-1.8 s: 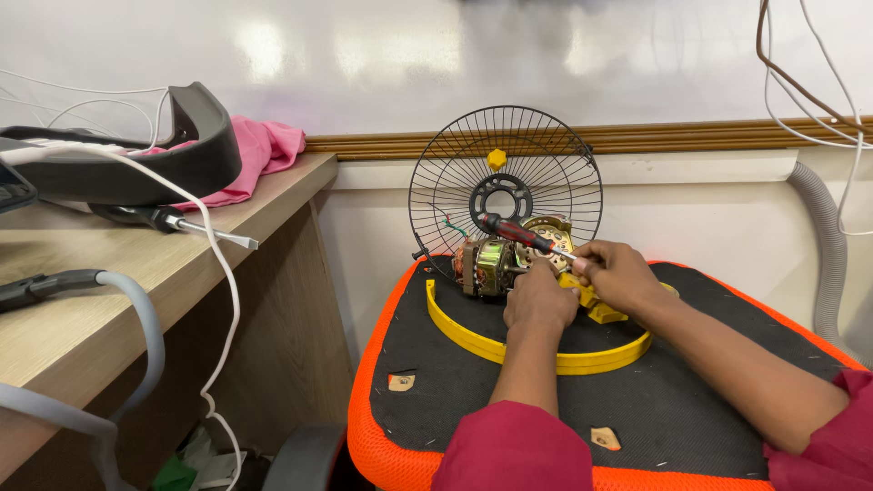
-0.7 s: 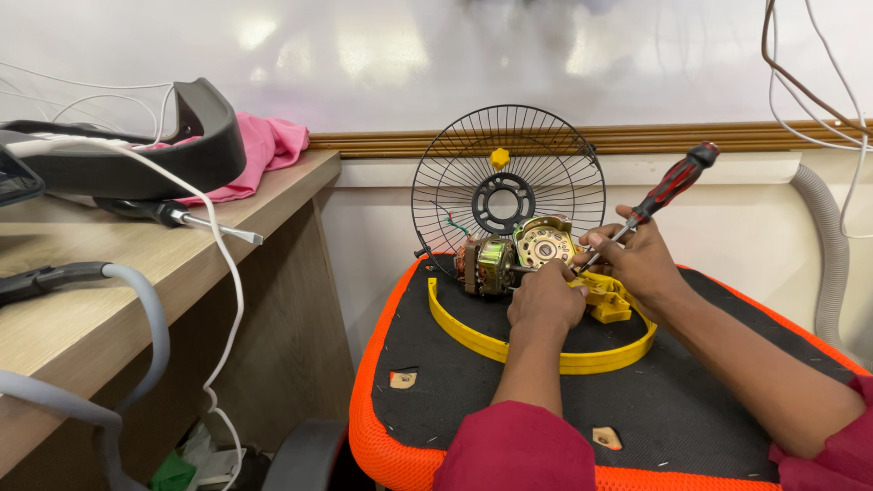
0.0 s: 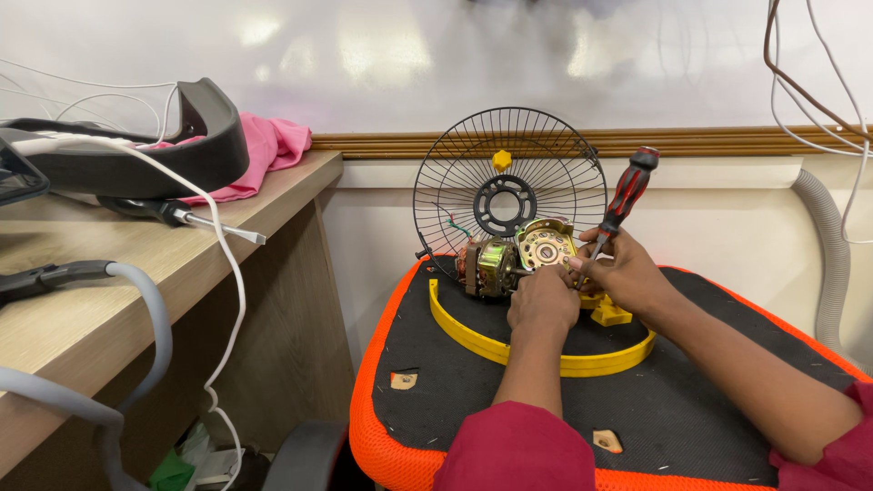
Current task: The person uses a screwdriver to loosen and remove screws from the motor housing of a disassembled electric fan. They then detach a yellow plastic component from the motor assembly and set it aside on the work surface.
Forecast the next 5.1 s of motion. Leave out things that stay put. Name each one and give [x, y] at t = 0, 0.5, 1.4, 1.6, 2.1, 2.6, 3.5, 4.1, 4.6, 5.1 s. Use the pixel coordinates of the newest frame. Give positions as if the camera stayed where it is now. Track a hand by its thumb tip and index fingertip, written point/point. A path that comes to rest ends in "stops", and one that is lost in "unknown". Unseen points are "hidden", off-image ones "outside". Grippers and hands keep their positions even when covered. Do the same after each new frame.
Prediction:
red and black screwdriver: [615, 214] [628, 230] [647, 221] [649, 219] [631, 223] [619, 226] [605, 224] [606, 222] [605, 224] [610, 228]
yellow plastic block with holes: [587, 296] [584, 296] [584, 294] [583, 293] [581, 294] [578, 295] [567, 296] [558, 298] stops
left hand: [574, 294]/[572, 286] [567, 303]/[567, 288] [599, 319]/[563, 275] [596, 315]/[560, 275] [589, 312]/[556, 278] [580, 303]/[554, 288] [558, 322]/[541, 303] [549, 304]/[540, 296] [579, 299]/[543, 295] [571, 310]/[527, 279]
right hand: [572, 263]/[583, 240] [634, 200]/[627, 198] [651, 196]/[713, 157] [655, 194]/[718, 157] [635, 196]/[685, 158] [630, 208]/[661, 168] [608, 203]/[646, 156] [609, 208]/[652, 159] [615, 205]/[648, 163] [633, 206]/[664, 171]

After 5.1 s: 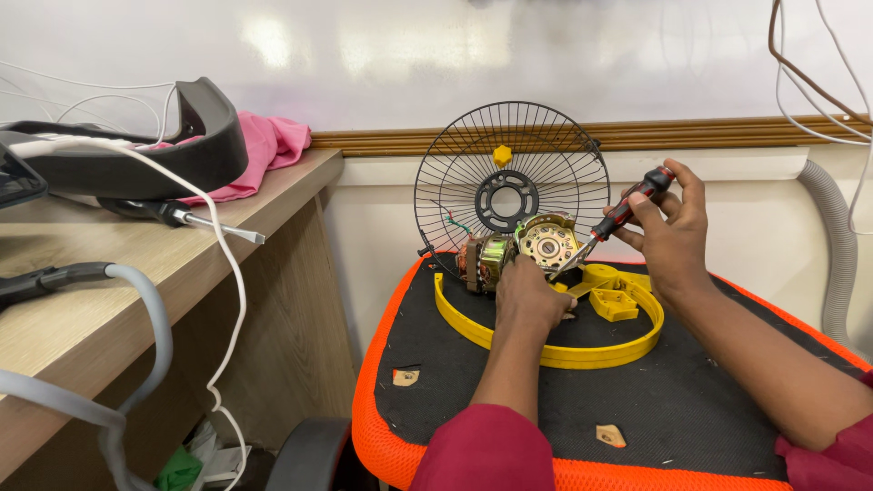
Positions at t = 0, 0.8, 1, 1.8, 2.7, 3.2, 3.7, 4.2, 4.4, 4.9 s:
red and black screwdriver: [614, 221] [636, 226] [637, 223] [629, 226] [610, 235] stops
yellow plastic block with holes: [563, 291] [570, 288] [570, 288] [563, 289] [551, 303] [551, 305] [552, 304] [551, 300] [552, 300] [543, 280]
left hand: [575, 304]/[531, 273] [577, 305]/[557, 252] [577, 303]/[557, 253] [576, 304]/[557, 253] [561, 309]/[539, 273] [567, 312]/[543, 272] [564, 309]/[542, 270] [566, 307]/[540, 270] [567, 306]/[543, 268] [562, 294]/[544, 247]
right hand: [637, 199]/[668, 163] [666, 202]/[698, 181] [659, 200]/[697, 177] [647, 202]/[687, 181] [634, 217]/[654, 190] [638, 223]/[659, 204] [637, 224]/[652, 200] [638, 217]/[657, 194] [641, 219]/[659, 196] [645, 224]/[662, 208]

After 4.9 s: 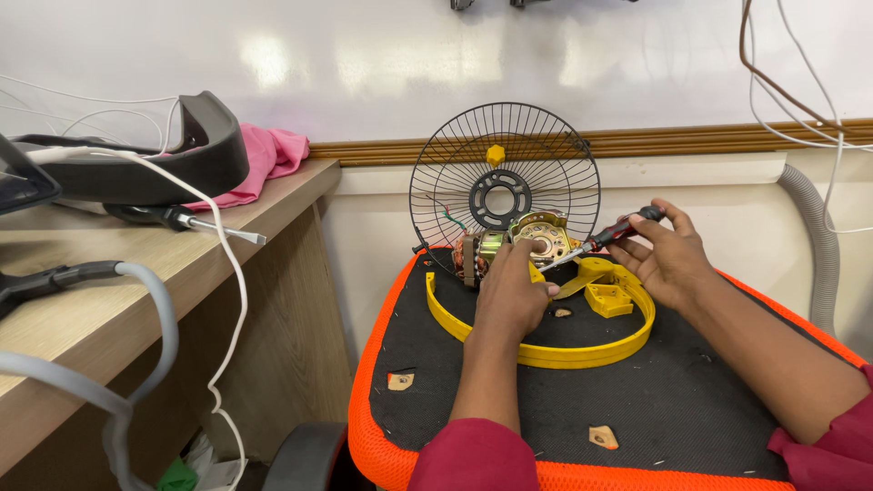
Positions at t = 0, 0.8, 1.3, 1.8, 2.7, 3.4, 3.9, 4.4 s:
red and black screwdriver: [606, 237] [587, 250] [572, 255] [574, 257] [582, 256] [562, 280] stops
yellow plastic block with holes: [537, 278] [502, 249] [485, 256] [486, 260] hidden hidden hidden hidden
left hand: [557, 291]/[539, 246] [520, 222]/[511, 242] [494, 230]/[495, 257] [492, 240]/[492, 257] [514, 211]/[524, 246] [495, 244]/[503, 266] [494, 240]/[506, 265] [499, 243]/[522, 276]
right hand: [637, 221]/[653, 206] [619, 226]/[622, 245] [616, 219]/[609, 233] [613, 220]/[610, 245] [624, 234]/[618, 246] [566, 258]/[565, 249] [528, 297]/[522, 286] [566, 276]/[564, 272]

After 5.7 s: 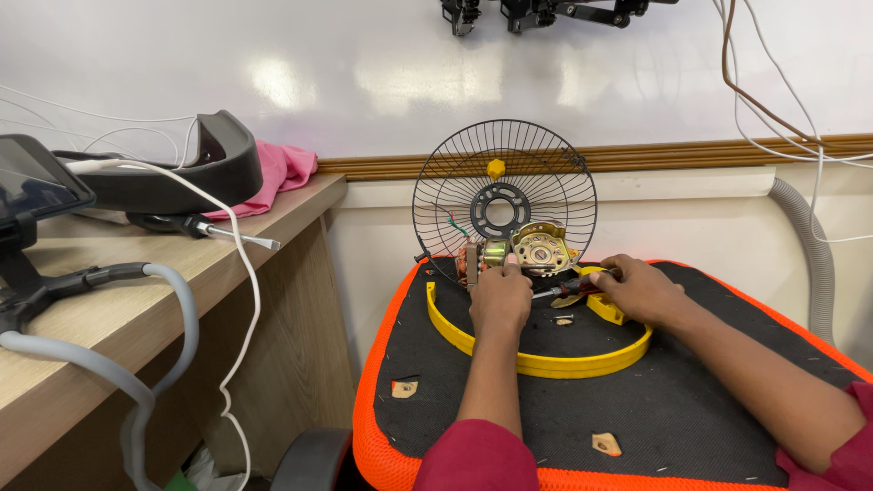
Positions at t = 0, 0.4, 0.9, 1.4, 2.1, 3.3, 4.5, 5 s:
red and black screwdriver: [565, 289] [565, 289] [568, 282] [579, 277] [578, 269] [578, 270] [586, 265] [599, 260]
left hand: [511, 255]/[529, 288] [501, 255]/[520, 286] [505, 259]/[512, 282] [521, 267]/[519, 289] [516, 270]/[521, 283] [513, 270]/[519, 292] [517, 269]/[521, 284] [532, 273]/[527, 283]
right hand: [595, 278]/[611, 267] [612, 275]/[623, 256] [611, 259]/[609, 272] [612, 244]/[611, 264] [608, 242]/[612, 244] [605, 251]/[607, 239] [613, 242]/[617, 230] [631, 229]/[637, 228]

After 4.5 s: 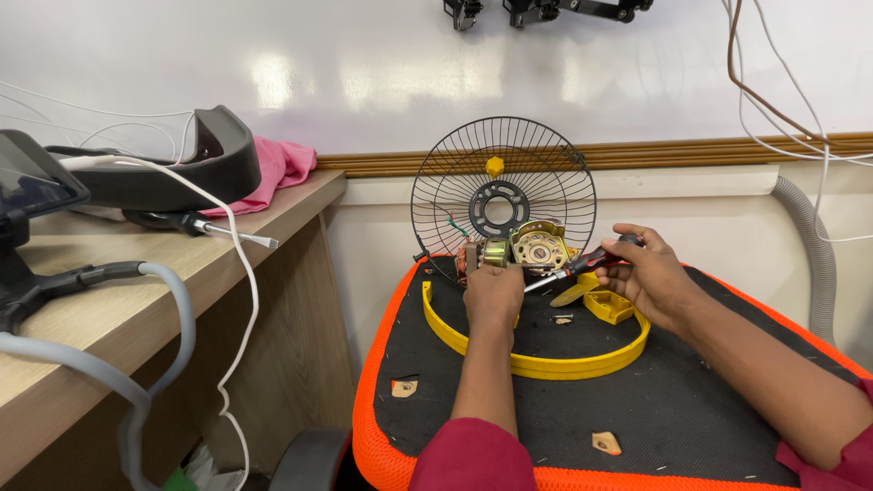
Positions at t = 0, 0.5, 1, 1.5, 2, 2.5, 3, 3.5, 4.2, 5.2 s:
red and black screwdriver: [582, 265] [595, 259] [581, 252] [573, 249] [503, 228] [479, 245] [474, 245] [477, 244] [483, 243] [486, 294]
yellow plastic block with holes: hidden hidden hidden [555, 326] [545, 320] [584, 261] [568, 277] [568, 282] [572, 276] [587, 297]
left hand: [514, 269]/[518, 283] [529, 272]/[524, 282] [550, 277]/[545, 270] [559, 272]/[554, 251] [523, 234]/[506, 231] [490, 230]/[479, 232] [476, 230]/[471, 234] [483, 228]/[476, 232] [492, 227]/[489, 233] [556, 298]/[553, 282]
right hand: [610, 241]/[613, 229] [627, 229]/[634, 227] [603, 233]/[614, 215] [592, 239]/[591, 216] [537, 331]/[534, 288] [597, 248]/[571, 256] [580, 254]/[548, 266] [572, 253]/[549, 258] [565, 260]/[551, 257] [561, 288]/[561, 293]

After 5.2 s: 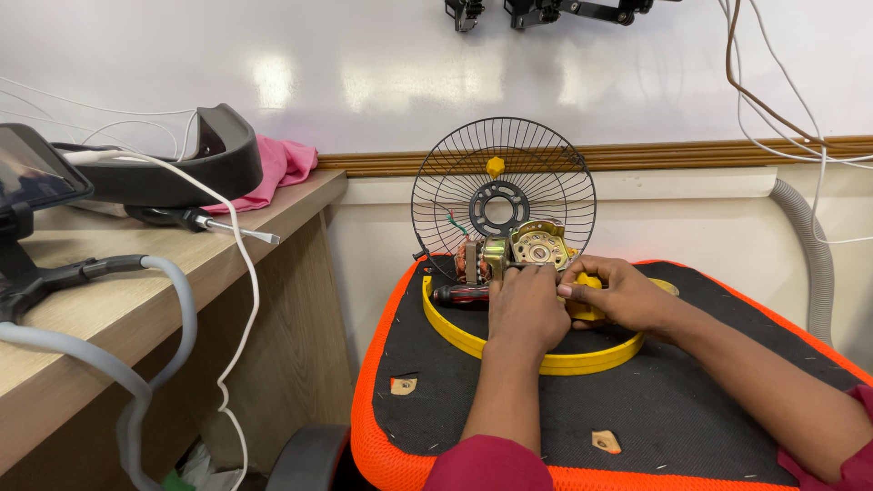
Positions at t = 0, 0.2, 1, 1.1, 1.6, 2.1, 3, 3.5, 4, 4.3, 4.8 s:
red and black screwdriver: [486, 293] [481, 291] [483, 294] [482, 294] [482, 292] [492, 285] [495, 238] [494, 245] [507, 230] stops
yellow plastic block with holes: [587, 297] [583, 298] [583, 285] [576, 282] [577, 283] [591, 269] [590, 258] [592, 268] [593, 270] [584, 268] [581, 266]
left hand: [556, 298]/[552, 282] [555, 293]/[557, 287] [560, 274]/[556, 271] [555, 273]/[556, 265] [553, 271]/[552, 269] [573, 257]/[569, 255] [561, 252]/[577, 243] [571, 262]/[580, 251] [564, 259]/[580, 250] [558, 260]/[572, 249] [553, 264]/[569, 249]
right hand: [560, 288]/[560, 293] [570, 273]/[561, 283] [582, 263]/[557, 260] [578, 266]/[560, 257] [574, 289]/[560, 255] [590, 273]/[569, 241] [585, 257]/[578, 243] [582, 269]/[580, 248] [582, 269]/[580, 253] [574, 266]/[573, 250] [570, 268]/[568, 250]

